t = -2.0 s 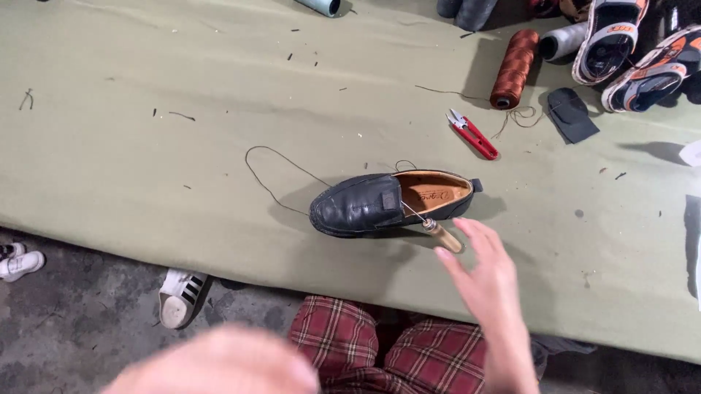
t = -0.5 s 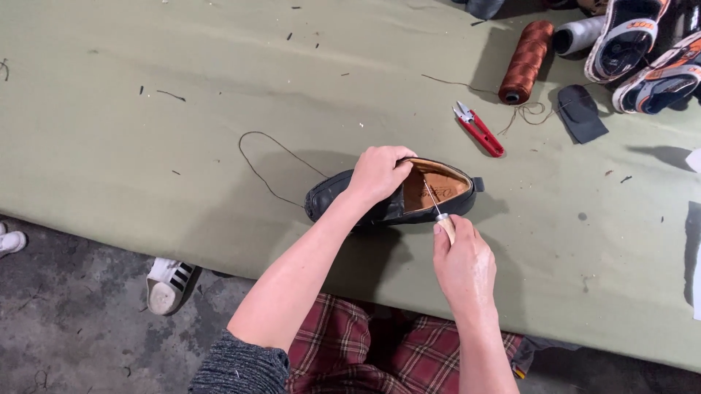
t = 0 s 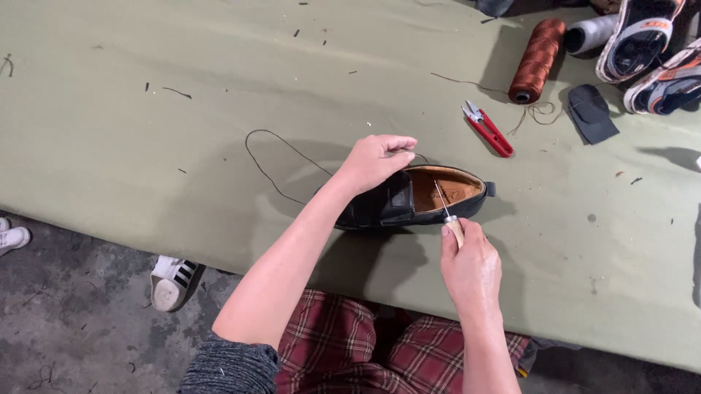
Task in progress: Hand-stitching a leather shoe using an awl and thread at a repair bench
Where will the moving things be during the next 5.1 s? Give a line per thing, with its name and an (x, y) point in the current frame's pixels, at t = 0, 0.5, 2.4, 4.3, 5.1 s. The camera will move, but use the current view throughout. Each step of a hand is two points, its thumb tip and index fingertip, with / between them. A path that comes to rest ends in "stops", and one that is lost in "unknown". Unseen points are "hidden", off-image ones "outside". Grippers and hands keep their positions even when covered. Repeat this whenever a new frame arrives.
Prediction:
right hand: (448, 232)/(459, 227) (441, 235)/(452, 230) (438, 235)/(453, 220) (451, 238)/(459, 218) (440, 222)/(451, 210)

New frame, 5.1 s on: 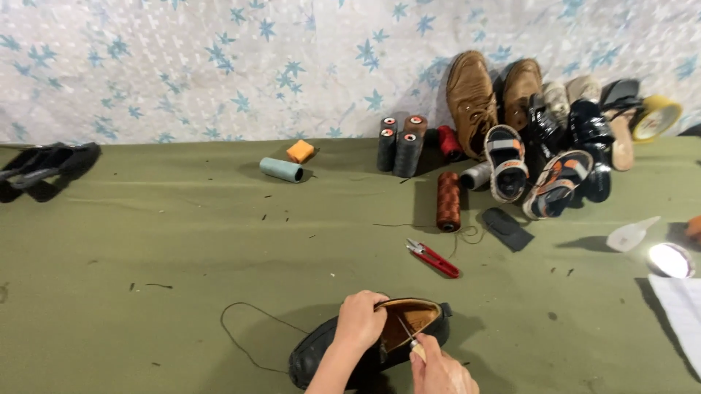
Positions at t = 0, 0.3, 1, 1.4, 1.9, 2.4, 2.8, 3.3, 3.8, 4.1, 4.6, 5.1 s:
left hand: (379, 308)/(389, 304) (377, 312)/(387, 306) (377, 314)/(387, 305) (379, 315)/(388, 308) (380, 316)/(386, 307) (379, 315)/(386, 307) (375, 315)/(385, 306) (375, 316)/(385, 305) (378, 314)/(384, 304) (382, 312)/(386, 304) (387, 314)/(386, 300) (383, 309)/(379, 291)

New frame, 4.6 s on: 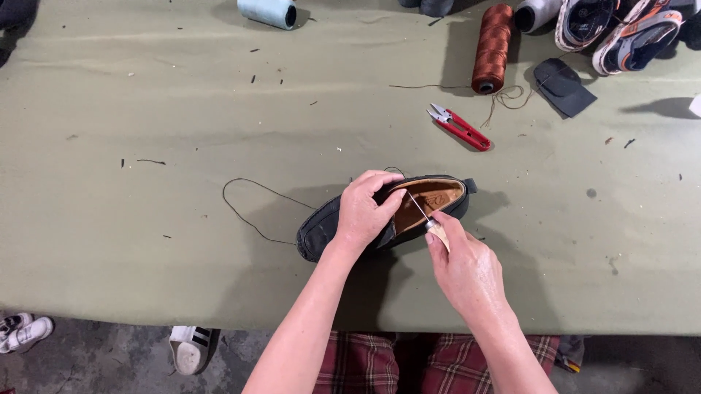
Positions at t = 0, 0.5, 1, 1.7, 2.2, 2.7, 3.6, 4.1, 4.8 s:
left hand: (402, 192)/(401, 177) (397, 187)/(393, 167) (394, 192)/(399, 177) (386, 177)/(391, 169) (386, 179)/(391, 171) (386, 181)/(390, 171) (389, 186)/(391, 175) (356, 158)/(381, 153) (324, 152)/(336, 187)
right hand: (433, 238)/(434, 221) (433, 238)/(434, 219) (438, 241)/(439, 222) (427, 238)/(429, 221) (424, 236)/(426, 220) (422, 235)/(424, 219) stops

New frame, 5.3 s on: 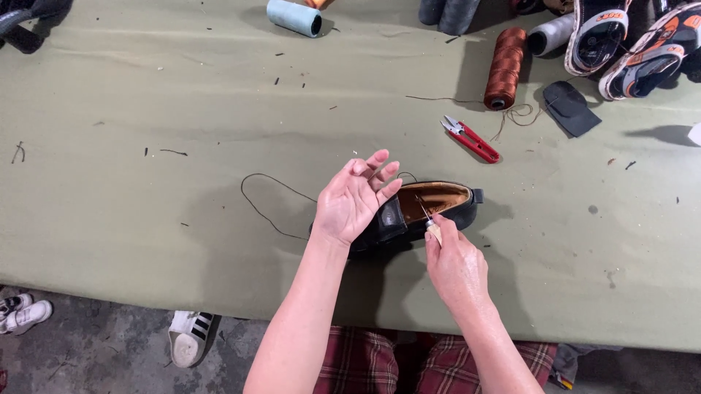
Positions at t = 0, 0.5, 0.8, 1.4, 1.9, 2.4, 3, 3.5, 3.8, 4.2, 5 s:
left hand: (350, 162)/(354, 179) (331, 161)/(349, 195) (331, 163)/(345, 205) (352, 164)/(353, 194) (342, 160)/(357, 175) (340, 158)/(361, 167) (341, 158)/(346, 197) (351, 159)/(349, 193) (394, 170)/(396, 148) (400, 191)/(409, 185) (391, 194)/(398, 188)

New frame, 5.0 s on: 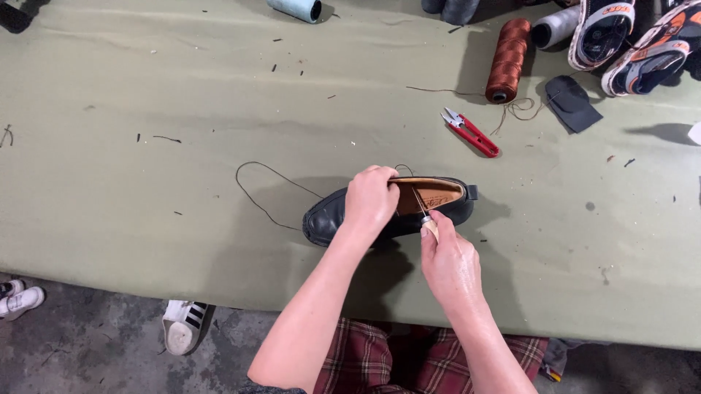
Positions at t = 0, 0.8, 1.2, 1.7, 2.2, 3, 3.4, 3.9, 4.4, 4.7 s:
wooden-handled awl: (429, 225) (425, 221) (422, 216) (422, 214) (419, 213) (418, 210) (427, 206) (412, 206) (411, 209) (419, 200)
right hand: (426, 232)/(430, 218) (422, 228)/(427, 212) (422, 226)/(429, 211) (422, 227)/(429, 210) (420, 225)/(428, 209) (415, 219)/(424, 203) (420, 214)/(425, 204) (416, 212)/(417, 195) (411, 217)/(416, 196) (416, 199)/(417, 194)

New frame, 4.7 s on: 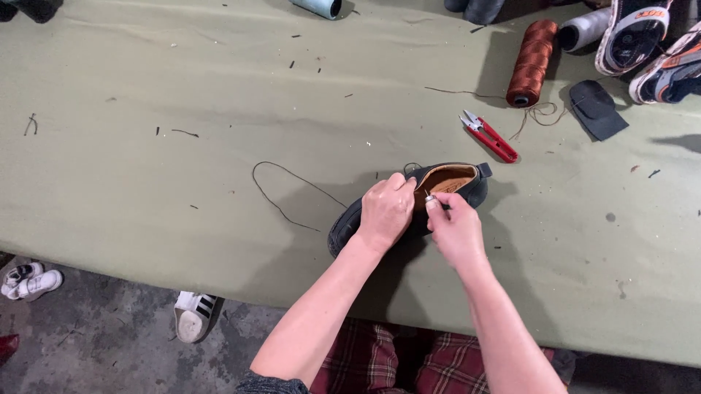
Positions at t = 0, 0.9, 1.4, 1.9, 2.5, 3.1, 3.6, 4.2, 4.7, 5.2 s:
black leather loafer: (410, 210) (441, 219) (426, 209) (412, 217) stops
wooden-handled awl: (434, 205) (446, 256) (446, 241) (436, 228) (439, 230) stops
left hand: (410, 184)/(411, 186) (446, 236)/(453, 230) (429, 205)/(436, 199) (410, 190)/(424, 188) (412, 191)/(414, 180) (411, 194)/(413, 186) (412, 193)/(413, 188) (413, 195)/(413, 189) (414, 196)/(415, 176) (415, 194)/(419, 185)
right hand: (431, 203)/(432, 198) (438, 255)/(454, 241) (447, 243)/(443, 225) (435, 236)/(440, 211) (428, 245)/(442, 223) (438, 242)/(445, 224) stops

